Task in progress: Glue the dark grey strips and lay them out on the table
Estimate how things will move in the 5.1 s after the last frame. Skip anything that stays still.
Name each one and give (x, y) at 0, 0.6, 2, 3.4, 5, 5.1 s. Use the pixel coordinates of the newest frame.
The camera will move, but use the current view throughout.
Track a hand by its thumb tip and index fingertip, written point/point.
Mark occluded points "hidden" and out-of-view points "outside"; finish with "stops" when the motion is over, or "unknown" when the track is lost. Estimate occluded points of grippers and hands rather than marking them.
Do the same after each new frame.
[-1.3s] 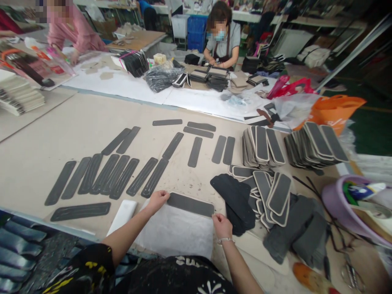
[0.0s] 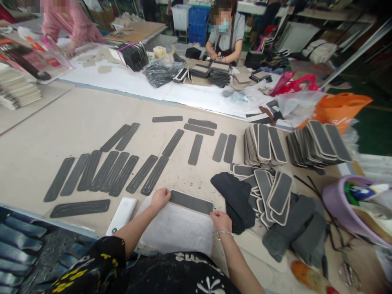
left hand: (169, 193)/(169, 197) (168, 194)/(169, 196) (165, 192)/(166, 190) (168, 195)/(172, 193) (195, 222)/(198, 207) (196, 219)/(197, 203)
right hand: (213, 213)/(212, 218) (212, 213)/(212, 217) (212, 213)/(212, 218) (211, 213)/(212, 218) (195, 216)/(199, 201) (195, 216)/(199, 201)

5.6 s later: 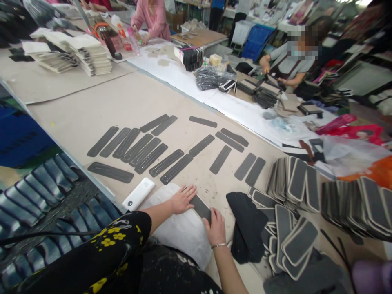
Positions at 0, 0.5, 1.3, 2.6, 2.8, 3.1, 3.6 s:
dark grey strip on beige backing: (202, 208) (196, 214) (206, 230) (209, 243) (211, 239) (249, 229) (298, 240)
left hand: (195, 208)/(199, 194) (188, 208)/(187, 206) (208, 230)/(204, 223) (213, 210)/(212, 209) (212, 206)/(210, 207) (202, 203)/(201, 198) (199, 205)/(199, 198)
right hand: (206, 219)/(211, 208) (200, 219)/(204, 223) (216, 233)/(213, 226) (220, 235)/(216, 240) (223, 241)/(218, 240) (266, 238)/(259, 231) (306, 250)/(310, 248)

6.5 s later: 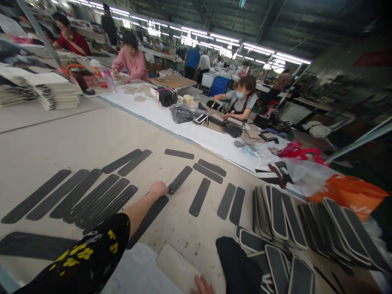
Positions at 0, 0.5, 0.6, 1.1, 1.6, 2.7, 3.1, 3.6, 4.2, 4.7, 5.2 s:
dark grey strip: (179, 180) (183, 189) (188, 205) outside outside (185, 275) stops
beige backing piece: hidden hidden (180, 274) (186, 279) stops
left hand: (167, 191)/(165, 190) (172, 199)/(170, 199) (172, 218)/(170, 216) outside outside (159, 258)/(153, 267) stops

